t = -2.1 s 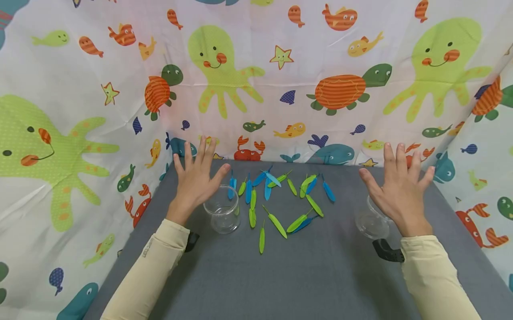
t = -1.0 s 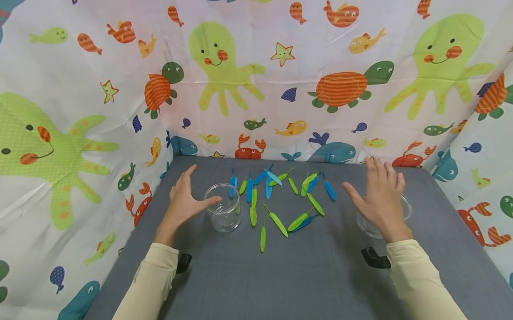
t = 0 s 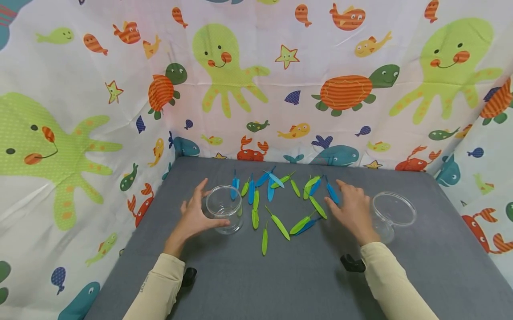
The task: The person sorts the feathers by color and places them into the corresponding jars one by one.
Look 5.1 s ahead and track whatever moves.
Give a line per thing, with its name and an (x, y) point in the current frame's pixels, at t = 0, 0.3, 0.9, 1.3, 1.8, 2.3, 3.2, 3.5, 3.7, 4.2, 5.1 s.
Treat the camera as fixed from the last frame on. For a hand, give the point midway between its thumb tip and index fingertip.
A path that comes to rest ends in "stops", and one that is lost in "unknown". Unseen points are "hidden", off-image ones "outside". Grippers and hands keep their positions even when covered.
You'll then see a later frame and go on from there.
green feather: (318, 207) (318, 207) (318, 207) (315, 204) (315, 204) (316, 199) (295, 180) (295, 175) (292, 173) (278, 168) (254, 175)
left hand: (221, 199) (222, 200) (221, 200) (222, 200) (220, 199) (221, 200) (224, 204) (227, 206) stops
right hand: (332, 189) (325, 194) (320, 199) (317, 201) (318, 202) (317, 199) (296, 184) (294, 179) (292, 178) (277, 172) (255, 180)

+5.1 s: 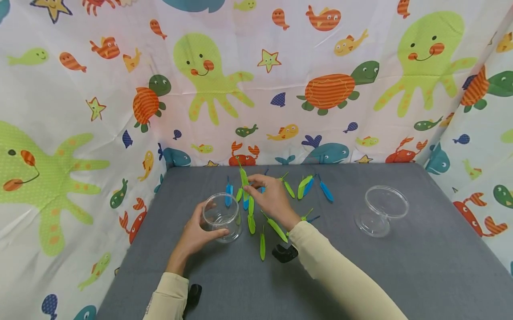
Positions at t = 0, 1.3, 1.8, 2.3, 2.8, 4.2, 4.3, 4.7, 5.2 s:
green feather: (244, 180) (227, 224) stops
right hand: (246, 185) (226, 198) (241, 192) (263, 193) (275, 199) (271, 222) (271, 222) (272, 227) (273, 223)

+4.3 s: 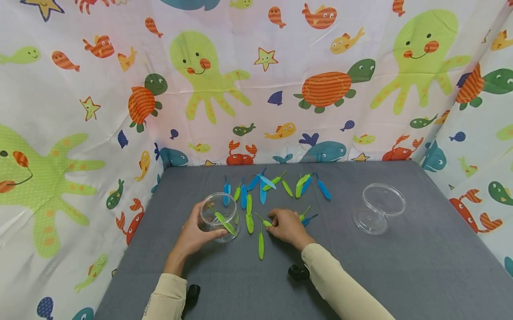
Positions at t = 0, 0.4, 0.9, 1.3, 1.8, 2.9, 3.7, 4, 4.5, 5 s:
green feather: (273, 228) (271, 228) (272, 223) (271, 218) (262, 209) (237, 198) (226, 198) (223, 199) (222, 221) (222, 221)
right hand: (269, 221) (270, 226) (271, 222) (269, 213) (263, 207) (240, 197) (229, 198) (225, 200) (226, 197) (237, 193)

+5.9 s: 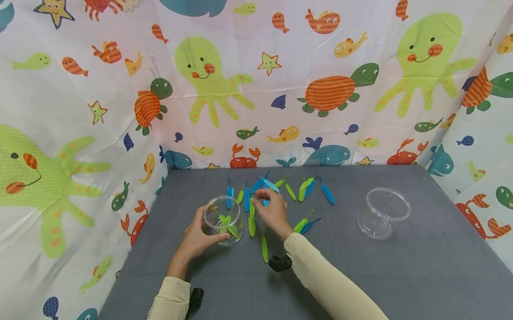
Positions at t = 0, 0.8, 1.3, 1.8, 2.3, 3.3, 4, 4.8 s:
green feather: (252, 209) (252, 209) (252, 206) (253, 204) (257, 203) (254, 193) (241, 187) (228, 195)
right hand: (255, 197) (253, 206) (252, 204) (257, 208) (260, 207) (255, 195) (242, 191) (230, 199)

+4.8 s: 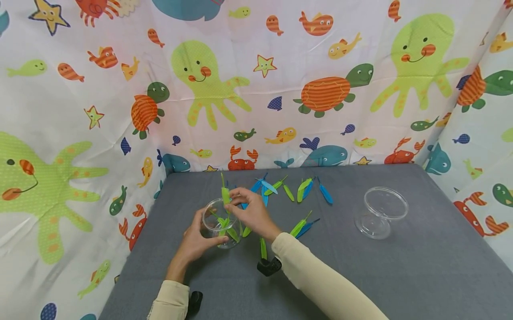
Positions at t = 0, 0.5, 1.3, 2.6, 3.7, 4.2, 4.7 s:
green feather: (226, 197) (227, 229) (227, 229) hidden hidden hidden hidden
green feather: (247, 230) (247, 230) (247, 230) (249, 227) (251, 220) (249, 215) (243, 204)
right hand: (228, 201) (229, 202) (246, 198) (252, 217) (251, 218) (247, 209) (241, 199)

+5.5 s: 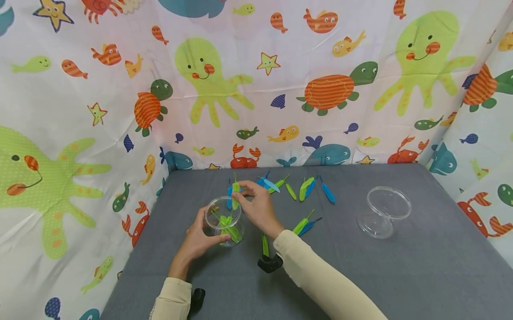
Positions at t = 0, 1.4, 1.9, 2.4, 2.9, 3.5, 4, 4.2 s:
green feather: (236, 195) (227, 228) (227, 228) hidden hidden hidden hidden hidden
right hand: (235, 190) (236, 194) (246, 194) (253, 203) (257, 222) (263, 244) stops

